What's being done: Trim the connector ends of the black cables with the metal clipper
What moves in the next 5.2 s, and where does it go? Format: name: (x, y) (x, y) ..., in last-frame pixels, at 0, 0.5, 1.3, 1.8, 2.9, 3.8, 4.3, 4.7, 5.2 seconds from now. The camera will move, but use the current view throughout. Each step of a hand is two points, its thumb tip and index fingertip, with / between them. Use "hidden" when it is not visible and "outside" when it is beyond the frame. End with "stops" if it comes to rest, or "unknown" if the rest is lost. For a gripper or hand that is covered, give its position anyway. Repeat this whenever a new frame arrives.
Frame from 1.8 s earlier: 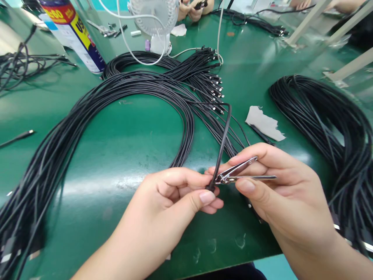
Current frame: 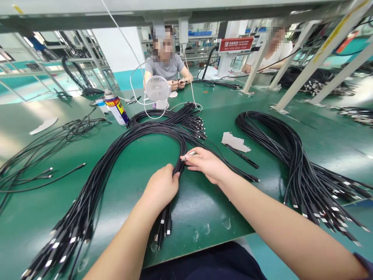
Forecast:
metal nail clipper: (190, 155) (199, 149) (198, 154) (197, 154) (202, 153) (209, 145) (201, 158) (197, 162) (198, 164)
long arched bundle of black cables: (143, 129) (146, 128) (150, 130) (150, 130) (152, 129) (152, 127) (148, 129) (146, 133) (147, 134)
left hand: (181, 173)/(176, 176) (190, 167)/(184, 170) (187, 167)/(200, 172) (194, 175)/(205, 180) (199, 183)/(203, 186) (207, 188)/(201, 182) (203, 183)/(195, 179) (200, 178)/(192, 175) (200, 179)/(193, 176)
right hand: (184, 153)/(182, 153) (196, 145)/(198, 153) (196, 151)/(197, 154) (195, 151)/(197, 155) (196, 152)/(200, 153) (203, 144)/(208, 144) (201, 158)/(201, 152) (197, 168)/(196, 157) (197, 171)/(195, 157)

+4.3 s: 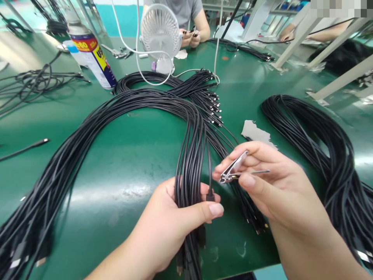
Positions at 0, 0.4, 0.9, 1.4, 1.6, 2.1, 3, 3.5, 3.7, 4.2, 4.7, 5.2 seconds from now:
metal nail clipper: (235, 170) (226, 178) (226, 180) (236, 173) (239, 172) (230, 176) (222, 185) (237, 174) (230, 182) (242, 163) (256, 152) (243, 175)
long arched bundle of black cables: (138, 100) (135, 108) (137, 109) (138, 108) (138, 108) (138, 108) (138, 111) (138, 109) (138, 108) (137, 106) (140, 104) (133, 104)
left hand: (227, 208)/(211, 196) (223, 199)/(210, 194) (223, 199)/(210, 194) (230, 200)/(218, 191) (228, 198)/(224, 193) (233, 219)/(205, 198) (222, 199)/(206, 191) (225, 206)/(202, 194) (229, 209)/(212, 188) (237, 263)/(221, 178) (254, 278)/(235, 235) (246, 231)/(227, 214)
right hand: (236, 173)/(233, 158) (224, 187)/(227, 169) (220, 188)/(226, 169) (233, 178)/(236, 164) (238, 178)/(238, 162) (226, 181)/(231, 165) (213, 196)/(221, 176) (232, 180)/(236, 167) (227, 188)/(226, 173) (229, 169)/(235, 169) (239, 154)/(245, 151) (242, 182)/(244, 165)

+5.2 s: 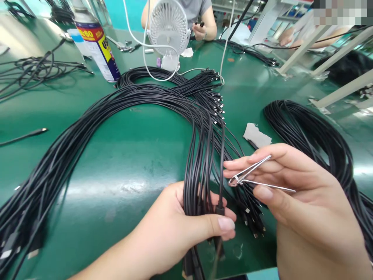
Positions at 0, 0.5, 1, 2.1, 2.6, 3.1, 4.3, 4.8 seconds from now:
metal nail clipper: (248, 176) (238, 189) (237, 190) (238, 193) (231, 193) (230, 194) (264, 171) (266, 157)
long arched bundle of black cables: (138, 96) (137, 99) (138, 102) (139, 100) (138, 104) (138, 106) (137, 99) (144, 97)
left hand: (248, 233)/(228, 215) (240, 230)/(224, 210) (237, 223)/(223, 211) (242, 225)/(214, 201) (232, 208)/(210, 198) (238, 206)/(214, 198) (245, 231)/(223, 201) (261, 255)/(250, 200)
right hand: (247, 183)/(250, 166) (233, 194)/(236, 179) (227, 194)/(236, 182) (229, 197)/(235, 180) (226, 206)/(234, 187) (221, 206)/(227, 190) (250, 171)/(254, 164) (249, 160)/(252, 156)

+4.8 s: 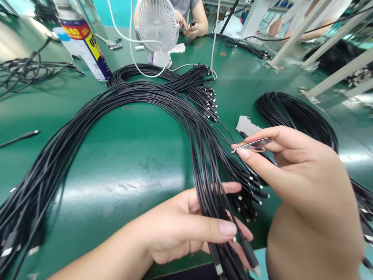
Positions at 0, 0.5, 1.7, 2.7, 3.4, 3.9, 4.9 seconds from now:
metal nail clipper: (253, 145) (245, 158) (227, 177) (249, 170) (238, 175) (255, 154) (230, 164)
long arched bundle of black cables: (132, 93) (128, 87) (124, 90) (125, 90) (124, 91) (131, 92) (134, 87)
left hand: (244, 231)/(240, 187) (250, 228)/(220, 208) (234, 222)/(205, 196) (233, 203)/(213, 195) (239, 235)/(209, 203) (222, 187)/(225, 189) (214, 183)/(215, 195)
right hand: (237, 149)/(240, 145) (242, 166)/(249, 150) (218, 187)/(226, 165) (255, 177)/(254, 154) (242, 182)/(239, 158) (240, 160)/(249, 157) (227, 171)/(235, 155)

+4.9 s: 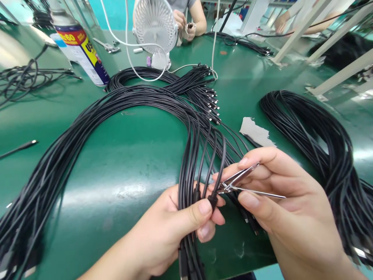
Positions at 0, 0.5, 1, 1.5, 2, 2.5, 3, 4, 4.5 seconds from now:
metal nail clipper: (239, 181) (240, 183) (243, 185) (249, 180) (236, 195) (235, 197) (235, 197) (245, 188) (250, 184)
left hand: (221, 202)/(222, 213) (223, 201)/(222, 217) (222, 202)/(222, 208) (229, 216)/(215, 209) (230, 221)/(201, 205) (225, 210)/(201, 205) (228, 216)/(201, 205) (245, 227)/(222, 212) (236, 222)/(211, 207)
right hand: (235, 189)/(244, 171) (231, 189)/(243, 170) (232, 190)/(242, 178) (244, 183)/(247, 162) (225, 205)/(243, 187) (229, 207)/(245, 188) (226, 203)/(239, 193) unknown

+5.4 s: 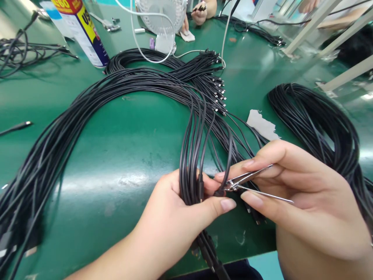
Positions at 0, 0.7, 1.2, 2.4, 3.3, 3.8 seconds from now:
metal nail clipper: (245, 181) (245, 186) (250, 180) (242, 180) (249, 178) (250, 160)
left hand: (236, 202)/(217, 196) (235, 203)/(216, 196) (239, 213)/(216, 196) (229, 193)/(208, 189) (227, 192)/(208, 187) (218, 177)/(216, 179)
right hand: (234, 192)/(247, 178) (242, 193)/(256, 186) (239, 191)/(255, 177) (231, 190)/(247, 179) (238, 183)/(257, 182) (239, 168)/(240, 156)

